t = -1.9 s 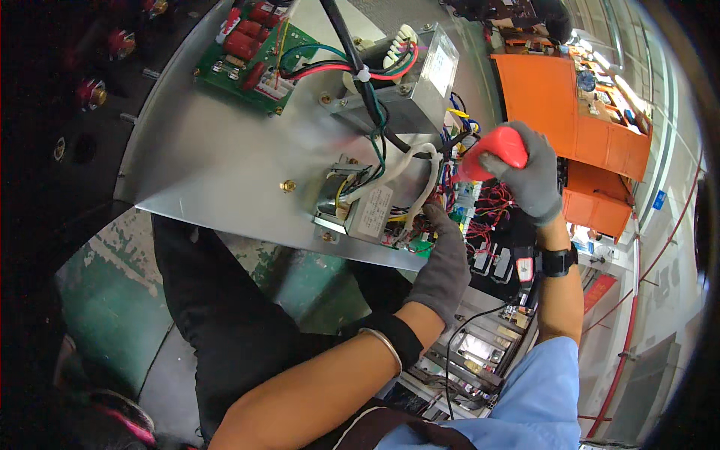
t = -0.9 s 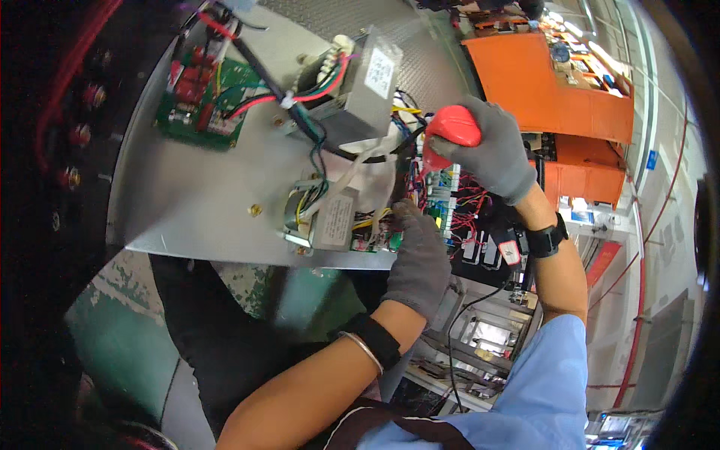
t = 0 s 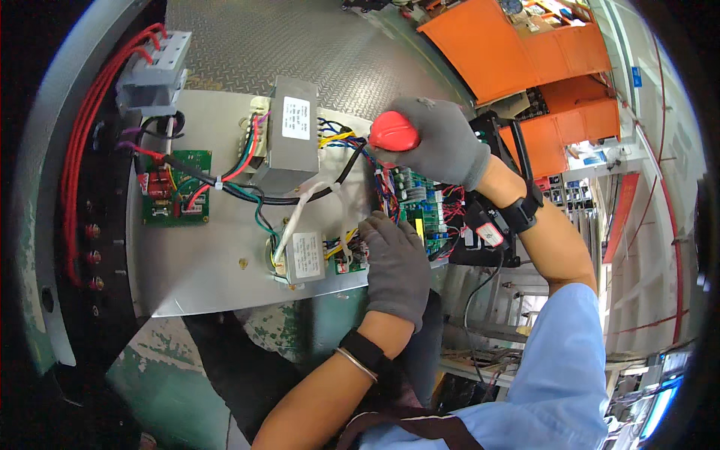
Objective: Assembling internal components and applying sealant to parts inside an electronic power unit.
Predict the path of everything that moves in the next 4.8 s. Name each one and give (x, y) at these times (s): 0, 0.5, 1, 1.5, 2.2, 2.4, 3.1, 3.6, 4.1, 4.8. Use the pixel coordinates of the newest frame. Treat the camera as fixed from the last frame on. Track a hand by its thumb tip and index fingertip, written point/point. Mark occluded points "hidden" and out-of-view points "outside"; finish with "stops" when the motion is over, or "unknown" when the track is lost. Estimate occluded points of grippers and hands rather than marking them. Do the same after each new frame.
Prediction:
red sealant squeeze bottle: (393, 134) (471, 109) (431, 138) (403, 195) (416, 170) (427, 152) (433, 152) (453, 153) (478, 81) (395, 80)
right hand: (382, 151)/(394, 125) (471, 99)/(471, 94) (412, 155)/(429, 122) (422, 211)/(396, 192) (410, 186)/(415, 153) (414, 161)/(436, 137) (419, 159)/(444, 139) (440, 155)/(465, 140) (490, 65)/(488, 67) (384, 68)/(398, 56)

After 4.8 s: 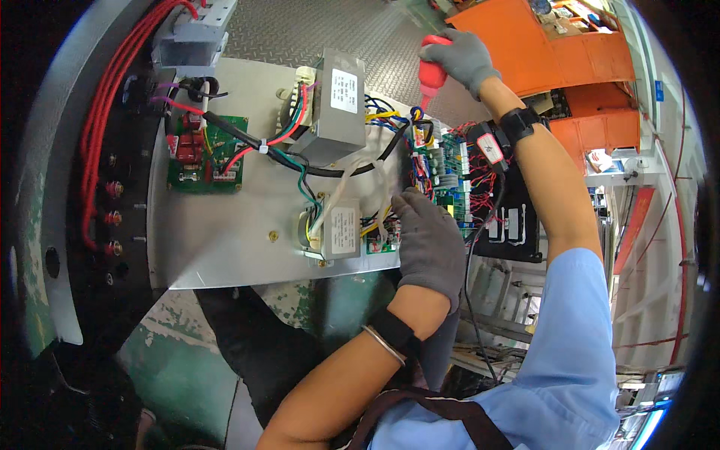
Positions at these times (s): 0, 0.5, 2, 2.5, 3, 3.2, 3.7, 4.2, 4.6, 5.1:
red sealant squeeze bottle: (433, 66) (489, 75) (491, 85) (503, 125) (488, 131) (479, 158) (495, 156) (488, 133) (480, 116) (492, 126)
left hand: (441, 229)/(427, 205) (445, 240)/(431, 200) (446, 242)/(432, 204) (450, 238)/(437, 194) (451, 240)/(435, 196) (451, 239)/(434, 196) (451, 234)/(433, 190) (452, 235)/(434, 194) stops
right hand: (423, 53)/(437, 44) (485, 60)/(503, 60) (492, 71)/(502, 73) (493, 125)/(509, 110) (477, 133)/(493, 114) (473, 163)/(481, 138) (487, 158)/(502, 140) (479, 132)/(496, 118) (472, 116)/(488, 102) (482, 127)/(498, 113)

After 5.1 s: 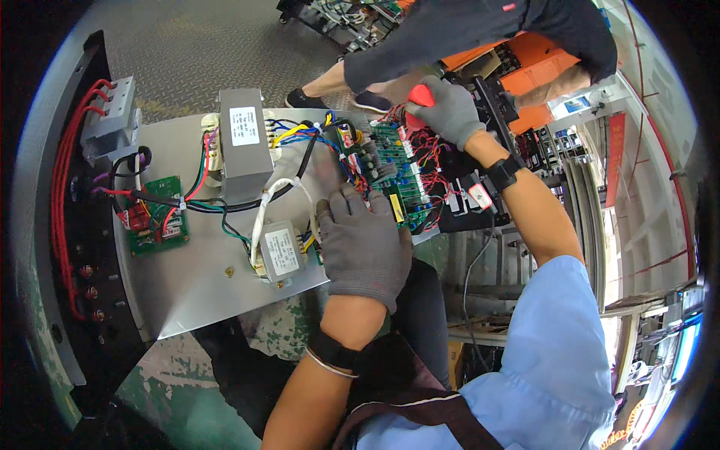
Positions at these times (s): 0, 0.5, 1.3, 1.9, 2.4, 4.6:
red sealant squeeze bottle: (420, 102) (411, 119) (427, 124) (423, 133) (425, 137) (434, 144)
right hand: (409, 107)/(423, 87) (403, 126)/(417, 107) (415, 127)/(430, 108) (413, 136)/(429, 123) (415, 139)/(430, 124) (426, 142)/(437, 123)

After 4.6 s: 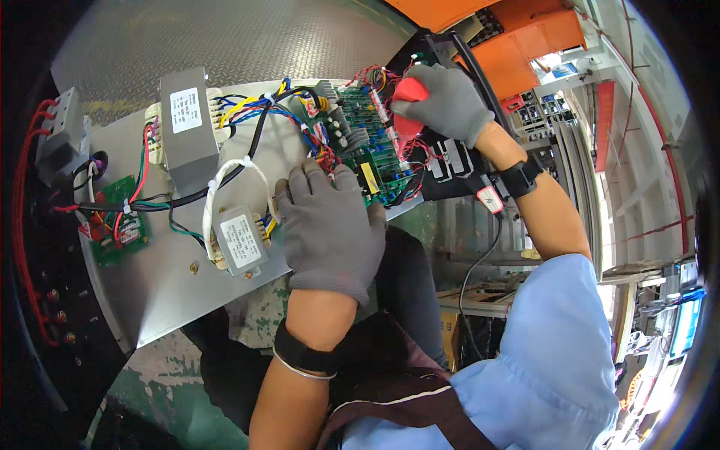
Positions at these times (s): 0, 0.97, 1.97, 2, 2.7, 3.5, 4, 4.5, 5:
red sealant squeeze bottle: (408, 105) (396, 114) (479, 245) (471, 243) (430, 226) (425, 229) (408, 237) (452, 248) (455, 218)
left hand: (366, 201)/(334, 169) (370, 203)/(335, 169) (336, 229)/(335, 191) (342, 235)/(343, 198) (352, 245)/(369, 221) (355, 256)/(367, 235) (377, 268)/(390, 250) (366, 277)/(372, 261) (351, 267)/(349, 248)
right hand: (399, 104)/(410, 82) (385, 116)/(399, 99) (483, 247)/(491, 238) (478, 247)/(483, 239) (435, 230)/(432, 227) (428, 232)/(427, 231) (418, 239)/(407, 238) (463, 253)/(459, 245) (446, 221)/(472, 212)

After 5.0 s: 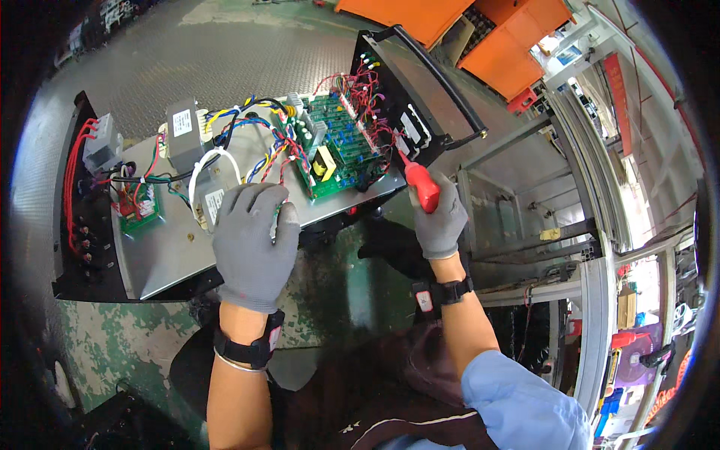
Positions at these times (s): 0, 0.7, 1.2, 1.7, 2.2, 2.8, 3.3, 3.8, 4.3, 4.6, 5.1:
red sealant squeeze bottle: (422, 184) (420, 183) (420, 180) (413, 169) (410, 167) (422, 184) (438, 169) (423, 149) (432, 166) (433, 171) (441, 191)
left hand: (286, 211)/(282, 194) (295, 207)/(290, 194) (287, 211)/(287, 195) (287, 211)/(282, 196) (275, 212)/(272, 194) (280, 211)/(277, 195) (276, 208)/(274, 192) (277, 207)/(275, 193) (273, 210)/(270, 194) (274, 213)/(269, 197) (265, 218)/(261, 204)
right hand: (414, 189)/(436, 175) (414, 189)/(432, 173) (416, 188)/(431, 169) (409, 176)/(421, 155) (406, 177)/(409, 154) (416, 193)/(430, 172) (430, 179)/(451, 155) (423, 158)/(429, 136) (431, 177)/(438, 152) (430, 183)/(441, 158) (447, 193)/(459, 183)

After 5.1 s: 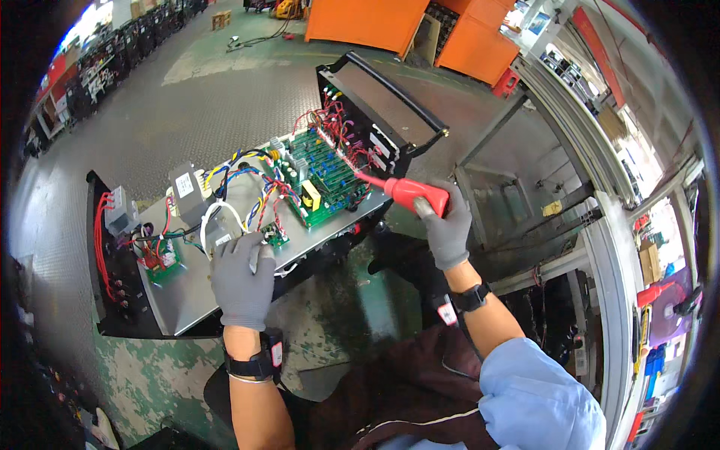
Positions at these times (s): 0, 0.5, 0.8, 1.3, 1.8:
red sealant squeeze bottle: (416, 196) (610, 222) (649, 258) (634, 254) hidden
left hand: (265, 251)/(260, 240) (268, 247)/(259, 228) (292, 251)/(287, 235) (320, 305)/(310, 283) (309, 324)/(299, 307)
right hand: (421, 196)/(432, 184) (624, 261)/(609, 223) (656, 263)/(655, 251) (639, 260)/(648, 238) (451, 431)/(436, 426)

